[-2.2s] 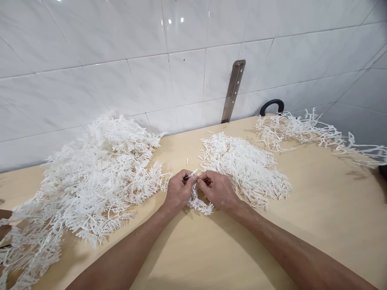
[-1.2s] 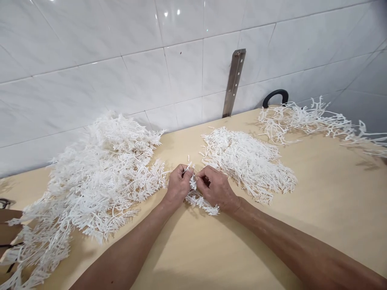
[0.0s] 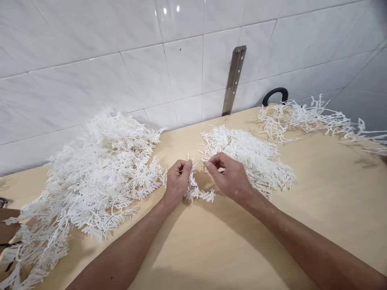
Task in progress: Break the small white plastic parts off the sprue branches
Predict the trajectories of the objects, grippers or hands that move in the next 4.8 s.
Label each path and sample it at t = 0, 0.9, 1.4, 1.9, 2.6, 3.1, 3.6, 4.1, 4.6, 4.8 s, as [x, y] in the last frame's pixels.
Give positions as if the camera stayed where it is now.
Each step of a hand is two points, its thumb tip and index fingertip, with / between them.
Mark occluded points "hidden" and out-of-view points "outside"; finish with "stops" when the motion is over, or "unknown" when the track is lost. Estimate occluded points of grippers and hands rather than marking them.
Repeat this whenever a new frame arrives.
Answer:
left hand: [192, 161]/[190, 172] [196, 169]/[192, 164] [193, 171]/[200, 168] [195, 175]/[199, 171] [201, 170]/[197, 175] [197, 175]/[198, 176] [197, 176]/[200, 178] [198, 178]/[199, 184] [200, 176]/[198, 181] [199, 172]/[197, 178]
right hand: [207, 163]/[209, 166] [200, 173]/[200, 174] [202, 169]/[204, 174] [202, 172]/[203, 172] [204, 169]/[204, 168] [202, 172]/[201, 175] [203, 173]/[201, 177] [207, 176]/[204, 180] [218, 160]/[218, 162] [216, 160]/[215, 158]

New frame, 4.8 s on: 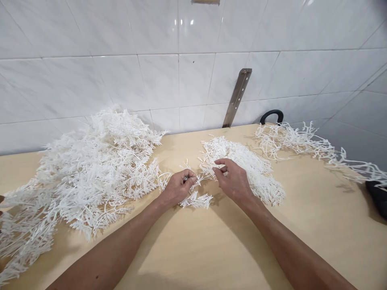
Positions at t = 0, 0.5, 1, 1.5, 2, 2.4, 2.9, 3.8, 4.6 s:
right hand: [215, 169]/[214, 167] [202, 180]/[198, 179] [203, 180]/[200, 183] [201, 178]/[197, 179] [202, 179]/[199, 180] [201, 178]/[199, 181] [218, 167]/[216, 165] [202, 182]/[201, 188] [223, 163]/[224, 162]

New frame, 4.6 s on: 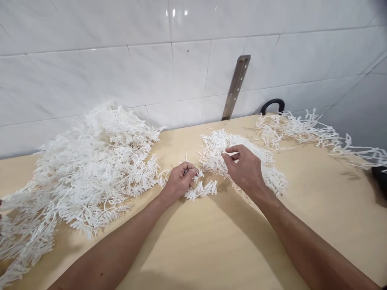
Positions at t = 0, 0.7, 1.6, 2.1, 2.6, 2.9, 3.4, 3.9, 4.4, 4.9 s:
white plastic sprue branch with small parts: [199, 187] [198, 188] [197, 193] [194, 186] [194, 189] [192, 191] stops
right hand: [223, 155]/[224, 155] [200, 175]/[201, 180] [203, 179]/[203, 183] [210, 169]/[209, 170] [198, 175]/[197, 174] [197, 176]/[198, 180] [200, 177]/[198, 181] [201, 179]/[200, 183] [213, 167]/[213, 168] [200, 175]/[196, 173]

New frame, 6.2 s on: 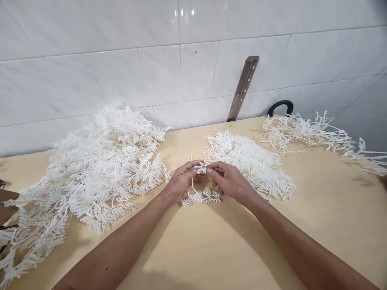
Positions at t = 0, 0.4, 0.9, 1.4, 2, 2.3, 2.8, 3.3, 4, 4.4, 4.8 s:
left hand: [202, 170]/[205, 163] [205, 171]/[205, 167] [204, 168]/[202, 173] [207, 172]/[202, 177] [206, 171]/[201, 178] [206, 170]/[197, 177] [208, 173]/[198, 179] [207, 172]/[196, 178] [206, 171]/[199, 175] [207, 172]/[201, 176] [208, 176]/[203, 176]
right hand: [208, 170]/[208, 171] [207, 171]/[209, 173] [206, 177]/[205, 171] [208, 170]/[206, 170] [207, 169]/[206, 171] [207, 169]/[205, 170] [211, 171]/[207, 172] [222, 162]/[222, 161] [207, 172]/[205, 171] [206, 171]/[206, 171] [208, 171]/[207, 174]

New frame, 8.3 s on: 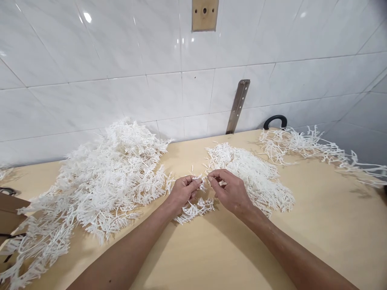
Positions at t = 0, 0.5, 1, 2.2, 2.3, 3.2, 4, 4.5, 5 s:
left hand: [204, 178]/[197, 187] [204, 178]/[197, 187] [206, 181]/[197, 189] [206, 182]/[199, 184] [205, 182]/[199, 185] [201, 183]/[199, 187] [206, 180]/[199, 183] [205, 181]/[199, 184] [198, 184]/[199, 186]
right hand: [212, 178]/[209, 180] [207, 181]/[204, 182] [208, 184]/[206, 187] [205, 184]/[205, 188] [204, 185]/[205, 189] [205, 187]/[204, 189] [206, 184]/[205, 186] [206, 185]/[203, 187] [204, 189]/[203, 193]

